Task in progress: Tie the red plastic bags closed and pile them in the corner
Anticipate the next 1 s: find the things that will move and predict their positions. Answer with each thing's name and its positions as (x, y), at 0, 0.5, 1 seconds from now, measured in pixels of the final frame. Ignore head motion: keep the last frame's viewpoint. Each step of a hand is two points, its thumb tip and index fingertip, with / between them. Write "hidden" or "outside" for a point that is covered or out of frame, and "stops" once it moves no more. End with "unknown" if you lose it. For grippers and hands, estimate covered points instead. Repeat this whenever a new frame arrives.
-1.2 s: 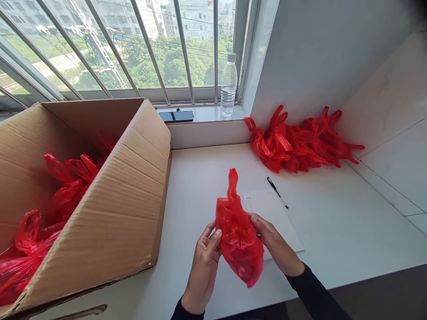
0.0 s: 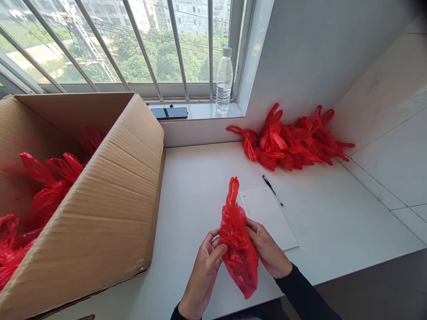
red plastic bag: (239, 247) (239, 239) (239, 238)
right hand: (240, 225)/(231, 220) (246, 220)/(239, 221) (248, 220)/(242, 220)

